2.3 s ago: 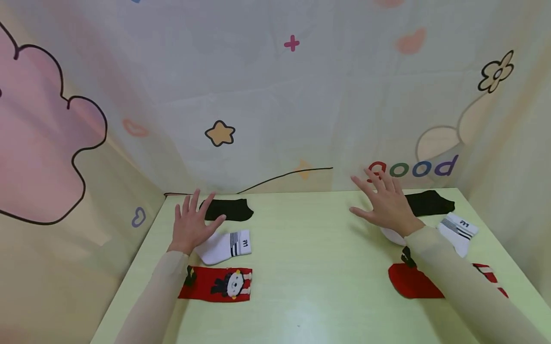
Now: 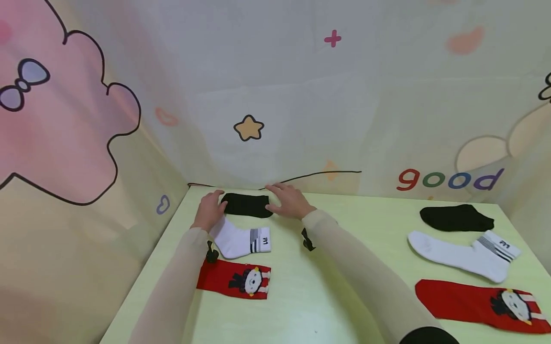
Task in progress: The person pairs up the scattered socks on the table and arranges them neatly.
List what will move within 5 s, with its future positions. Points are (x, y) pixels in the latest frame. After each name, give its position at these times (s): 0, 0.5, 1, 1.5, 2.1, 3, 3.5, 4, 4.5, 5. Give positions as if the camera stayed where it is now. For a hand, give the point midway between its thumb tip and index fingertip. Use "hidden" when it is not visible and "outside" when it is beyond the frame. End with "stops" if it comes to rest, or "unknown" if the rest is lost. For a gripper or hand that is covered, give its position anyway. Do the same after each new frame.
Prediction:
black ankle sock: (245, 204) (245, 204) (245, 204) (247, 205) (247, 205) (247, 205) (248, 204) (250, 202) (254, 200) (261, 199)
right hand: (270, 195) (266, 199) (264, 203) (266, 204) (267, 204) (267, 202) (268, 199) (271, 196) (275, 195) (283, 194)

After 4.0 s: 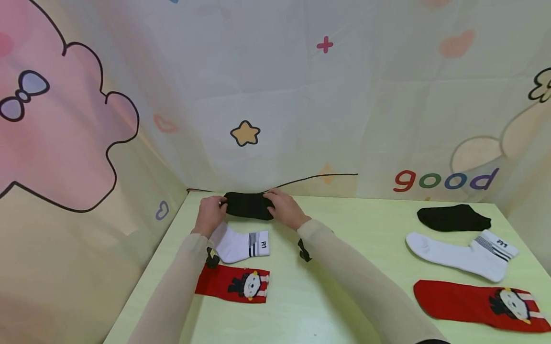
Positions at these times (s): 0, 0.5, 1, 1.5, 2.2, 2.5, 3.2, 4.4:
black ankle sock: (248, 205) (252, 204) (259, 202) (269, 203) (288, 208) (298, 213) (316, 226) (343, 258)
left hand: (233, 199) (235, 199) (240, 199) (249, 201) (265, 207) (273, 211) (288, 222) (310, 251)
right hand: (269, 200) (273, 199) (281, 198) (292, 198) (313, 203) (323, 208) (341, 222) (367, 253)

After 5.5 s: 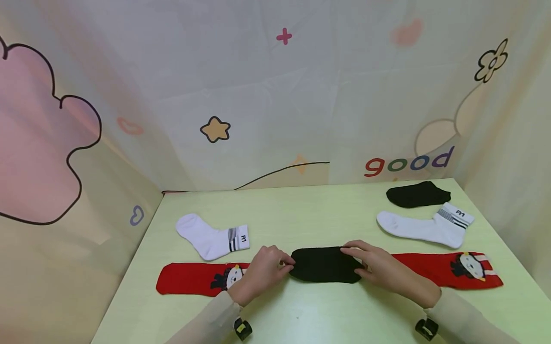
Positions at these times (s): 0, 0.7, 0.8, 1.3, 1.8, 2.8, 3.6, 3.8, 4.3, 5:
black ankle sock: (326, 265) (327, 269) (327, 269) (326, 270) (326, 271) (332, 274) stops
left hand: (295, 259) (296, 264) (297, 263) (297, 263) (298, 262) (301, 262) (320, 236) (324, 229) (334, 218) (342, 210)
right hand: (346, 256) (347, 260) (348, 260) (348, 261) (348, 262) (347, 263) (359, 227) (363, 218) (375, 206) (388, 195)

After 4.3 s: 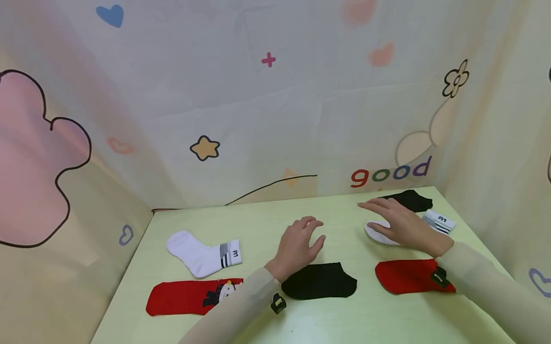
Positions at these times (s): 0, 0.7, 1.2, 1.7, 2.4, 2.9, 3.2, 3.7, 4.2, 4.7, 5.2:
left hand: (323, 227) (330, 219) (342, 210) (354, 200) (365, 195) (366, 195) (369, 197) (371, 201) (380, 205) (384, 210) (381, 212)
right hand: (362, 214) (373, 203) (381, 197) (385, 191) (395, 190) (398, 190) (397, 191) (398, 195) (399, 196) stops

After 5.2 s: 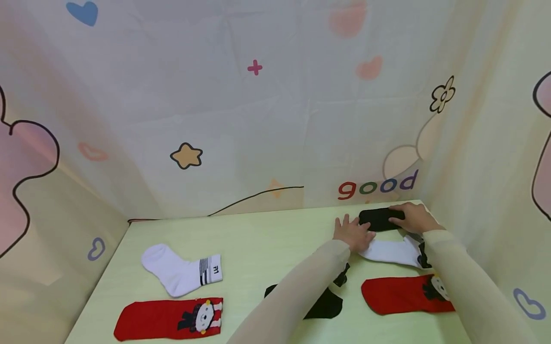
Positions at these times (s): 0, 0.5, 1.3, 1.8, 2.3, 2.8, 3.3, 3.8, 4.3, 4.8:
black ankle sock: (384, 219) (385, 219) (387, 215) (388, 216) (386, 211) (384, 208) (383, 209) (378, 210) (370, 211) (363, 215)
left hand: (369, 225) (368, 225) (370, 219) (370, 217) (366, 214) (361, 212) (358, 211) (351, 211) (342, 211) (333, 212)
right hand: (384, 211) (387, 211) (393, 202) (394, 201) (394, 199) (393, 196) (392, 197) (385, 200) (382, 203) (374, 206)

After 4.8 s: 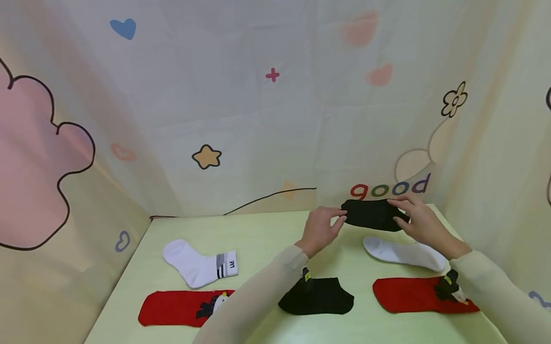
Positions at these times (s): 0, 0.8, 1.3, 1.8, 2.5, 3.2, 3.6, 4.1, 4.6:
black ankle sock: (375, 215) (363, 220) (356, 222) (346, 226) (333, 237) (324, 250) (321, 259) (319, 269) (317, 280)
left hand: (345, 212) (332, 216) (325, 219) (315, 222) (301, 234) (292, 247) (290, 254) (289, 264) (287, 275)
right hand: (386, 207) (375, 213) (368, 215) (362, 219) (350, 230) (342, 242) (339, 249) (337, 259) (333, 268)

